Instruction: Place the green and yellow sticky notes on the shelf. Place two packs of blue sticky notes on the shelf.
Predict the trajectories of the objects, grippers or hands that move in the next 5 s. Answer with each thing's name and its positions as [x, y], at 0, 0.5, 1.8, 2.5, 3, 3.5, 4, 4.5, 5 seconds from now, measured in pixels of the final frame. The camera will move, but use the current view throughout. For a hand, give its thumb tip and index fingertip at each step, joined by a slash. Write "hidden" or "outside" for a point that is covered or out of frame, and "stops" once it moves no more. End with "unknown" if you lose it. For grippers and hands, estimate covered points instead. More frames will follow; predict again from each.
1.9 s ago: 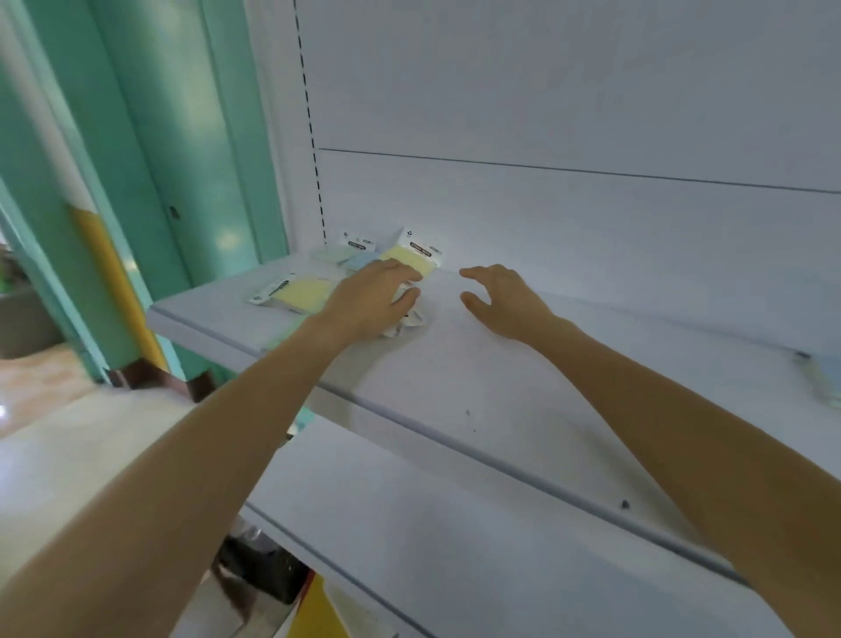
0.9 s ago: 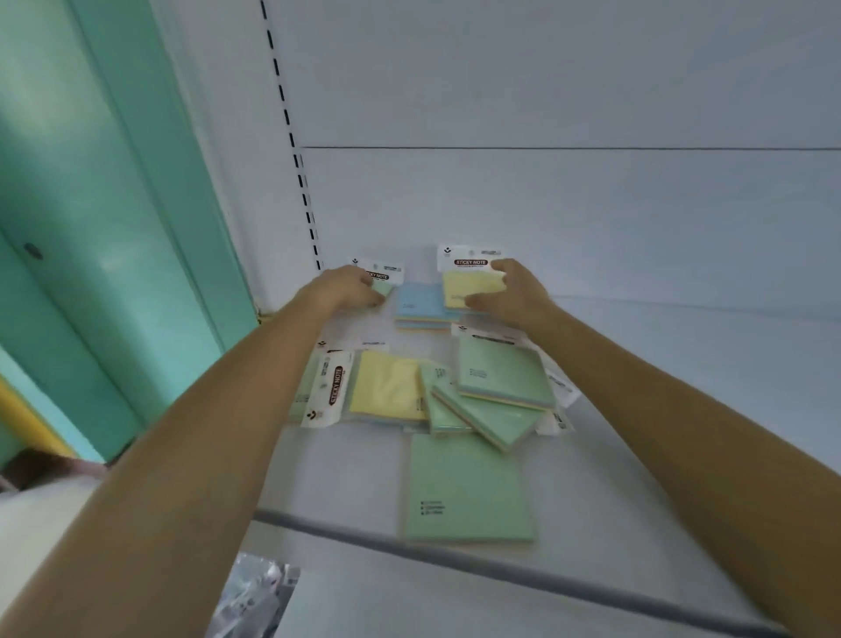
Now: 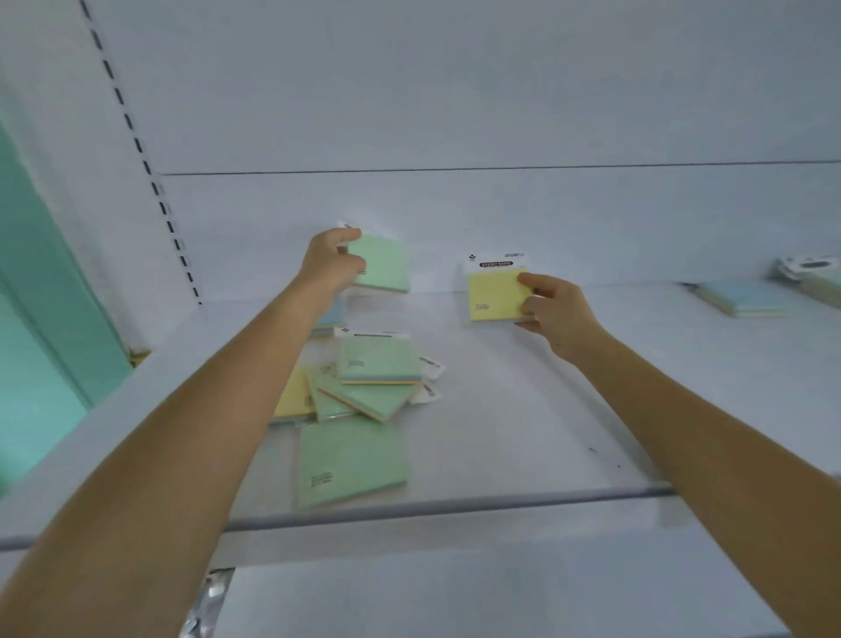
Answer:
green sticky note pack: [378, 260] [683, 292] outside outside stops
yellow sticky note pack: [498, 292] [809, 340] outside outside outside stops
left hand: [363, 264]/[361, 231] [672, 299]/[663, 261] [839, 273]/[814, 265] outside outside outside [592, 361]/[566, 340] [305, 301]/[302, 288] [271, 308]/[277, 292]
right hand: [527, 308]/[517, 280] outside/[835, 323] outside outside outside outside [606, 334]/[575, 313] [394, 283]/[376, 273] [324, 307]/[339, 284]

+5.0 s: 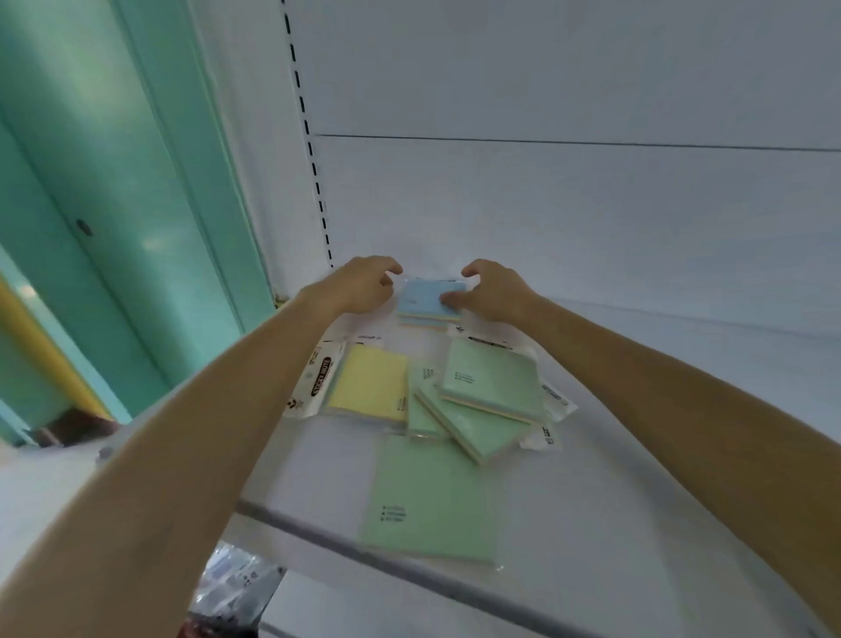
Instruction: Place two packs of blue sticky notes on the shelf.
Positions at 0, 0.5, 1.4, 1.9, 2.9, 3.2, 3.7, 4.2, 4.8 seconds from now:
blue sticky note pack: [430, 297] [517, 302] [700, 312] outside outside outside outside hidden hidden
blue sticky note pack: hidden [441, 305] [548, 276] outside outside outside outside outside outside
left hand: [387, 286]/[397, 269] [437, 305]/[415, 268] [525, 259]/[543, 226] outside outside outside outside outside outside
right hand: [441, 295]/[462, 271] [551, 307]/[544, 279] [766, 321]/[746, 277] outside outside outside outside outside outside

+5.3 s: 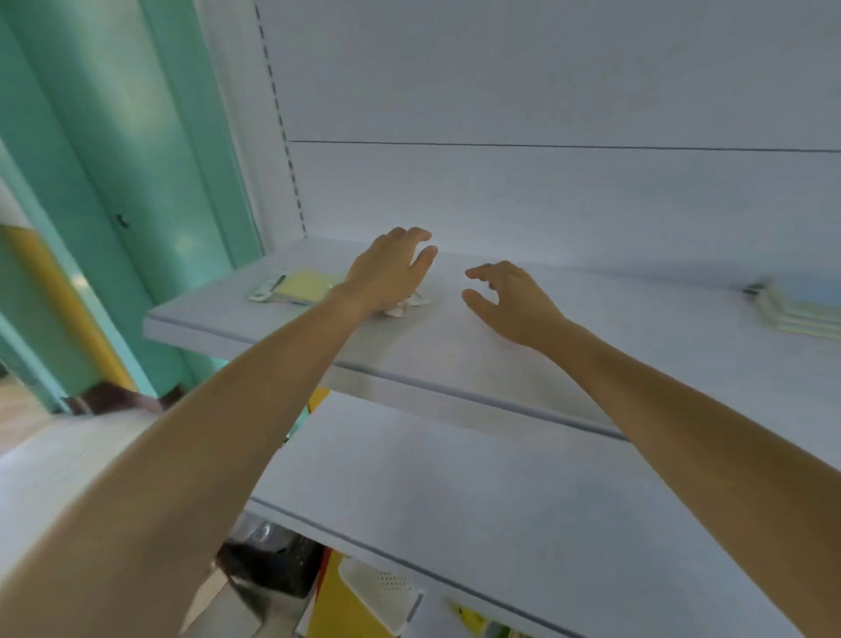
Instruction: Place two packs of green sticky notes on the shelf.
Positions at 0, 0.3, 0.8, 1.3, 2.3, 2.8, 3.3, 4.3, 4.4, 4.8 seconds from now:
green sticky note pack: [374, 281] [374, 281] [387, 257] [441, 256] outside outside outside outside stops
green sticky note pack: [362, 302] [362, 302] [362, 302] [370, 282] outside outside outside hidden hidden hidden
left hand: [430, 246]/[425, 233] [309, 258]/[314, 247] [317, 270]/[318, 257] [362, 272]/[368, 243] outside outside outside outside outside outside
right hand: [463, 290]/[465, 271] [383, 266]/[405, 262] [404, 262]/[404, 236] [463, 268]/[459, 237] outside outside outside outside outside outside

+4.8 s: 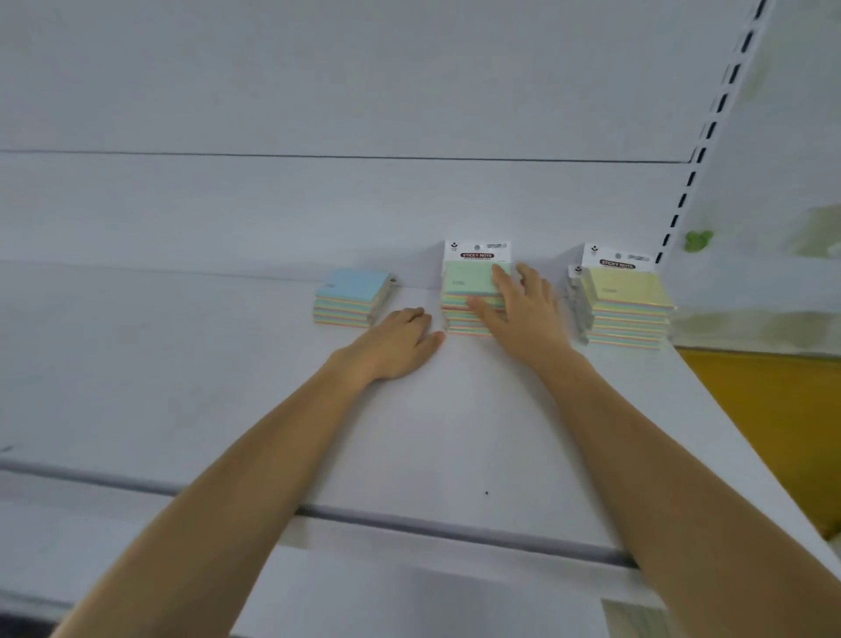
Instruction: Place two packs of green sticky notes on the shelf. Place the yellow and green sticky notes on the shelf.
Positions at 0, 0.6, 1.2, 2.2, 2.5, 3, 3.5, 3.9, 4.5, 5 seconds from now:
green sticky note pack: outside outside outside outside [1, 295] outside [27, 276] [184, 338] [480, 325] [475, 260]
yellow sticky note pack: outside outside outside outside outside outside outside [26, 292] [318, 278] [358, 223]
left hand: [438, 335]/[425, 320] [198, 355]/[217, 327] outside outside outside outside outside [49, 291]/[64, 260] [326, 276]/[335, 247] [361, 225]/[362, 202]
right hand: [473, 299]/[496, 264] [264, 302]/[270, 263] outside outside/[17, 292] outside/[16, 293] outside [35, 295]/[35, 259] [191, 375]/[204, 320] [491, 370]/[511, 316] [500, 260]/[485, 260]

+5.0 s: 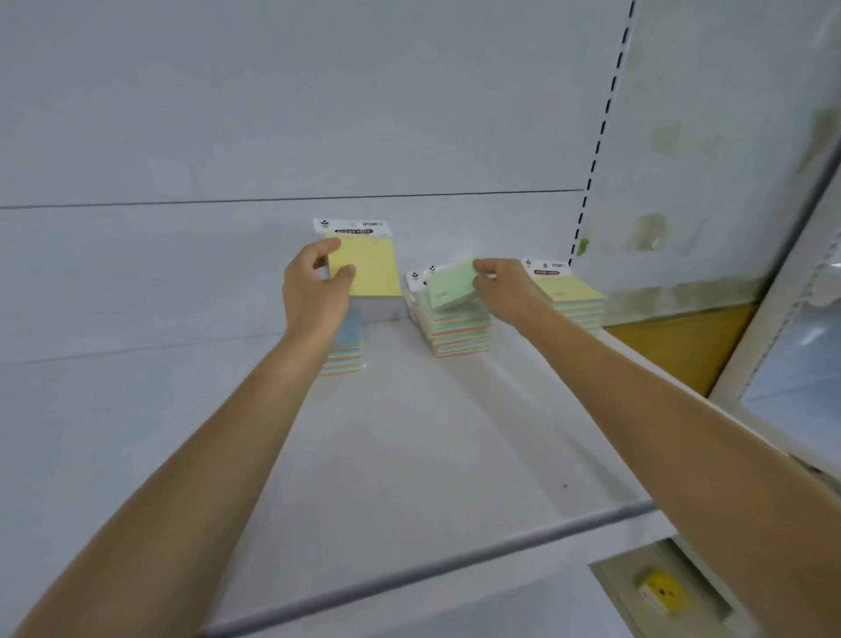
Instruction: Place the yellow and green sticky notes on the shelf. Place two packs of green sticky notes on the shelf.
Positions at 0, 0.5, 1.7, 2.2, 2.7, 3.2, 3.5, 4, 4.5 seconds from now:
yellow sticky note pack: [361, 263] [446, 250] [568, 281] stops
left hand: [347, 265]/[339, 242] [436, 253]/[419, 230] [583, 283]/[552, 271] [377, 304]/[357, 280] outside outside outside outside outside
right hand: [480, 280]/[463, 283] [516, 317]/[506, 287] [575, 378]/[562, 350] [403, 408]/[389, 368] outside outside outside outside outside

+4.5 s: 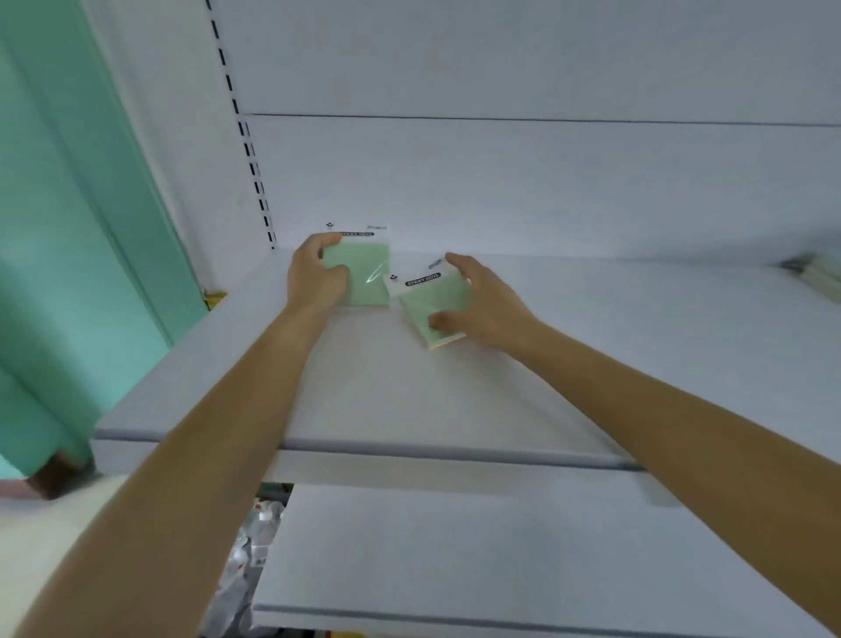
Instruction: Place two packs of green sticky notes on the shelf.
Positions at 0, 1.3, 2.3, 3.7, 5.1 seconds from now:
green sticky note pack: [436, 306] outside outside outside outside
green sticky note pack: [357, 270] outside hidden hidden hidden
left hand: [336, 272]/[338, 234] outside outside outside outside/[839, 270]
right hand: [429, 317]/[446, 256] outside outside outside outside

